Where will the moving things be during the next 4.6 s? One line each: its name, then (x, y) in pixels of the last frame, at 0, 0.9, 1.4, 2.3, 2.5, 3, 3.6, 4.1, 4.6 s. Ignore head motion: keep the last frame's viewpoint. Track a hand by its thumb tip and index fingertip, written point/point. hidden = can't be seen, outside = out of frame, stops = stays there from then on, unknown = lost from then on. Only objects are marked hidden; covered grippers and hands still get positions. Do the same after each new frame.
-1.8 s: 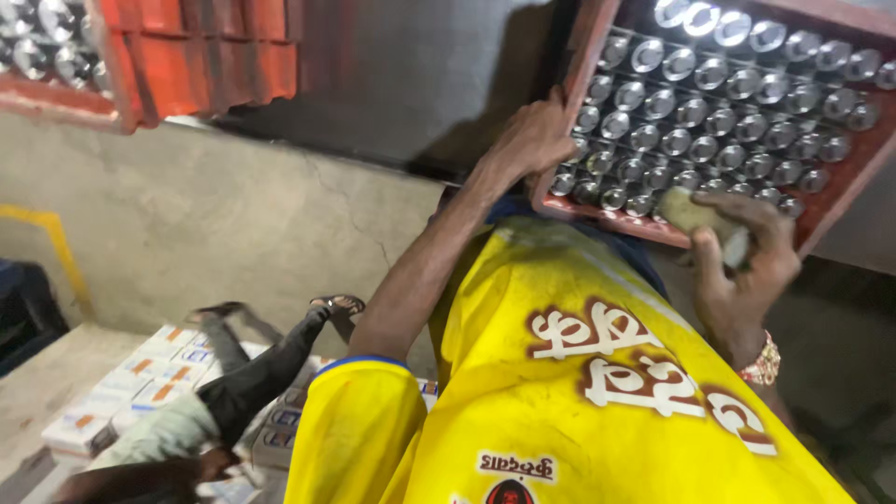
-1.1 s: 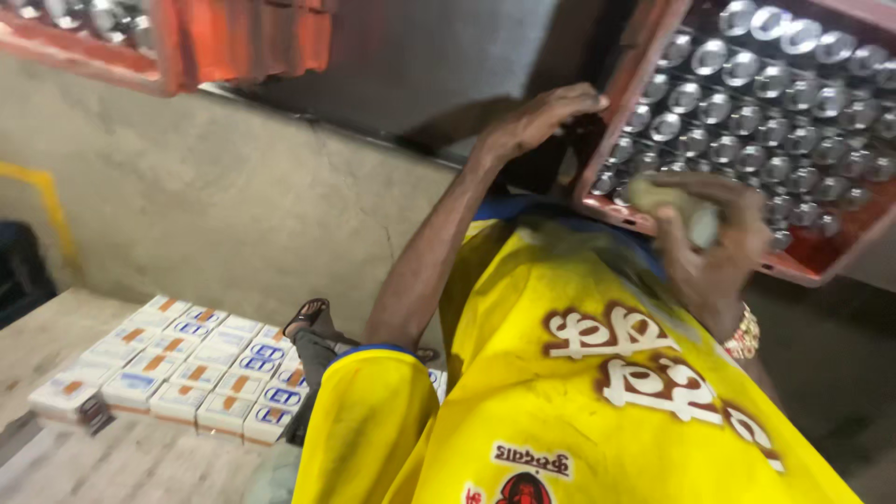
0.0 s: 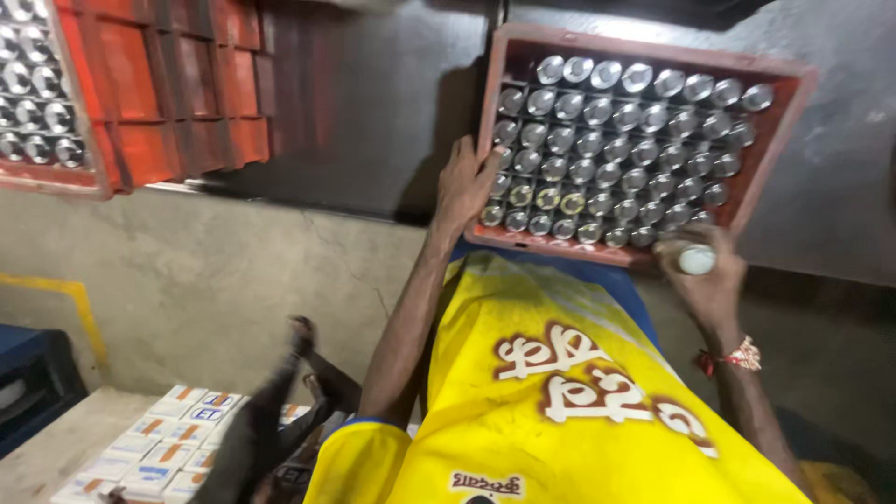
red crate of metal cylinders: (626, 147) (579, 142) (468, 119) (355, 101) stops
red crate of metal cylinders: hidden outside outside outside outside outside (649, 159) (636, 151) (454, 102)
pale plastic cylinder: (689, 258) (631, 168) (609, 135) (705, 97) (744, 66) outside (804, 215) (714, 187) (624, 158)
left hand: (499, 155)/(473, 149) (500, 167)/(476, 157) (433, 202)/(436, 210) (396, 155)/(372, 154) (574, 14)/outside (563, 70)/(576, 16) (522, 138)/(483, 120) (521, 165)/(505, 130) (351, 124)/(321, 104)
right hand: (688, 245)/(706, 240) (732, 180)/(732, 179) (659, 134)/(653, 137) (753, 42)/(754, 58) outside (761, 2)/outside (739, 206)/(743, 202) (714, 179)/(713, 173) (673, 146)/(662, 136)

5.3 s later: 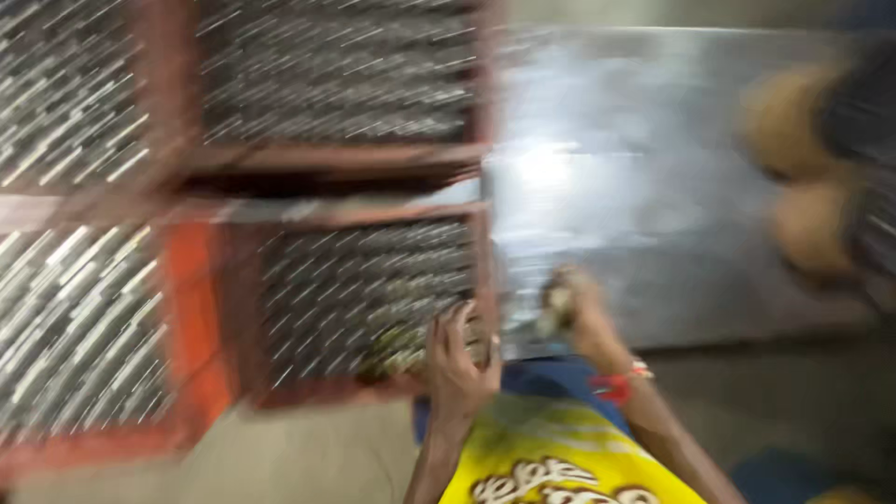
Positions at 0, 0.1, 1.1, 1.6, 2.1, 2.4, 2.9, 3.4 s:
red crate of metal cylinders: hidden outside outside outside (857, 246) (779, 263) (664, 272) (573, 288)
pale plastic cylinder: (559, 304) (655, 327) (782, 221) (782, 221) (782, 221) (676, 288) hidden hidden
round tub of brownish discs: (833, 231) (833, 231) (672, 248) (599, 140) (650, 117) stops
left hand: (489, 336)/(463, 304) (566, 335)/(560, 286) (626, 262)/(599, 256) (599, 154)/(576, 155) (608, 194)/(596, 192) (601, 288)/(586, 273) (561, 340)/(557, 329) (554, 315)/(545, 308)
right hand: (578, 279)/(561, 278) (563, 308)/(546, 295) (844, 255)/(864, 263) unknown

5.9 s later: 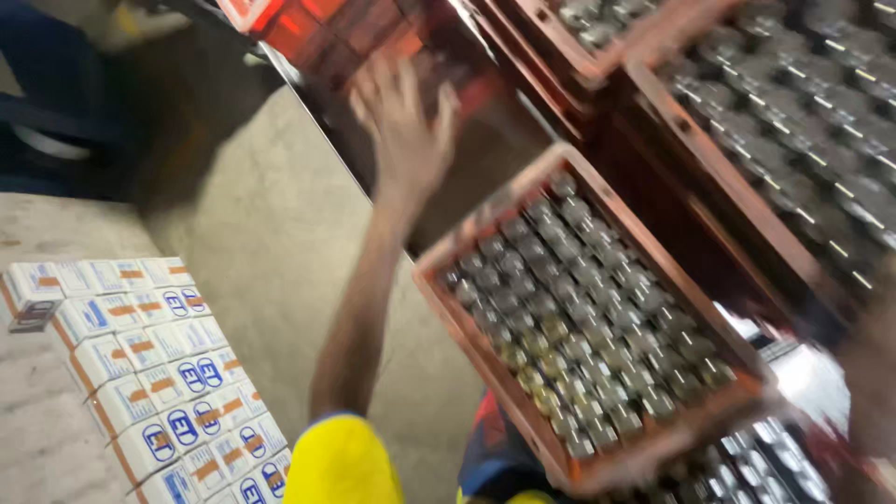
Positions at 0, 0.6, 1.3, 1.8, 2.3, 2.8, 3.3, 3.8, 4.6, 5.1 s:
red crate of metal cylinders: (585, 319) (585, 319) (580, 318) (562, 274) (538, 232) stops
red crate of metal cylinders: (742, 469) outside (727, 497) (718, 490) (710, 496) (688, 482) (645, 450) (643, 459) outside outside
stack of bright red crates: (329, 35) (612, 178) stops
left hand: (446, 87)/(404, 54) outside (633, 395)/(613, 370) (577, 355)/(577, 337) (606, 350)/(593, 321) (607, 372)/(603, 356) (578, 354)/(564, 343) (580, 359)/(565, 351) outside outside

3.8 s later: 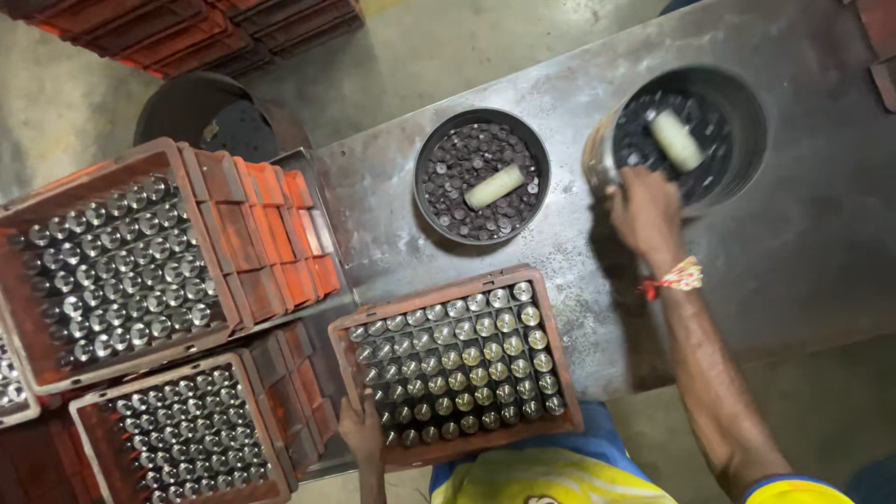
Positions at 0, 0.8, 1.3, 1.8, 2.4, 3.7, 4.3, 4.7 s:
round tub of brownish discs: (482, 179) (482, 179) (520, 112) (765, 80) (712, 105) hidden hidden hidden
round tub of black discs: (679, 140) (633, 198) (609, 230) (606, 219) stops
handful of small black discs: hidden hidden hidden hidden (583, 227) (550, 291) (418, 392) (386, 416)
left hand: (368, 389)/(363, 395) (463, 246)/(430, 233) (476, 130)/(445, 96) (711, 91)/(691, 50) (601, 292)/(575, 265) (490, 286)/(514, 271) (401, 374)/(427, 345) (377, 411)/(405, 368)
right hand: (608, 188)/(620, 181) (553, 201)/(605, 166) (534, 228)/(575, 188) (527, 246)/(558, 205) (561, 221)/(565, 210) (579, 256)/(551, 274) (404, 426)/(395, 408) (373, 441)/(365, 421)

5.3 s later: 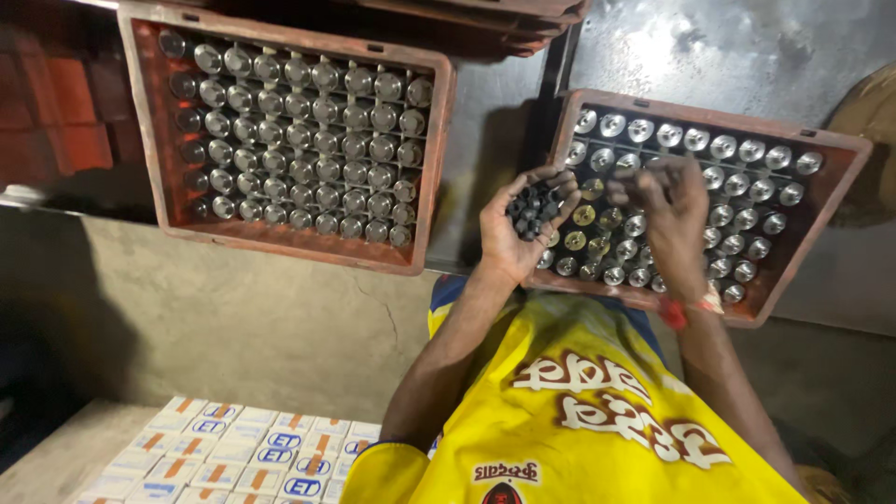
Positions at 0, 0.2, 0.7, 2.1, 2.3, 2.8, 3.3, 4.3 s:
handful of small black discs: (532, 210) (525, 210) (520, 202) (562, 186) (567, 160) (568, 155) (574, 197) (573, 199)
left hand: (519, 179)/(549, 173) (509, 180)/(540, 171) (503, 175)/(532, 166) (530, 165)/(542, 157) (541, 128)/(561, 123) (543, 132)/(567, 135) (551, 174)/(577, 174) (554, 170)/(577, 173)
right hand: (642, 173)/(642, 166) (611, 135)/(615, 132) (586, 135)/(585, 133) (573, 242)/(576, 223) (547, 178)/(547, 166) (563, 195)/(555, 184) (586, 256)/(583, 242) (581, 271)/(575, 253)

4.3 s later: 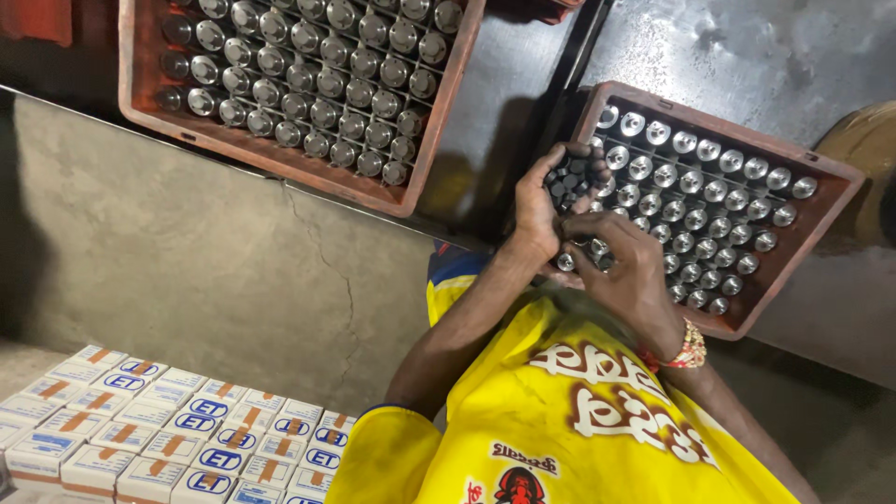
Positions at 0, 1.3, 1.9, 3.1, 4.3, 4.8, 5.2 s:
handful of small black discs: (571, 181) (552, 163) (527, 167) (549, 177) (558, 174) (541, 169) (559, 162)
left hand: (558, 148)/(580, 155) (532, 134)/(565, 124) (511, 140)/(535, 136) (530, 151)/(555, 147) (542, 147)/(565, 149) (525, 143)/(547, 144) (543, 133)/(569, 132)
right hand: (573, 247)/(571, 226) (581, 191)/(583, 176) (648, 124)/(652, 128) (555, 224)/(564, 210) (611, 214)/(613, 214) (657, 146)/(664, 149) (653, 168)/(653, 147)

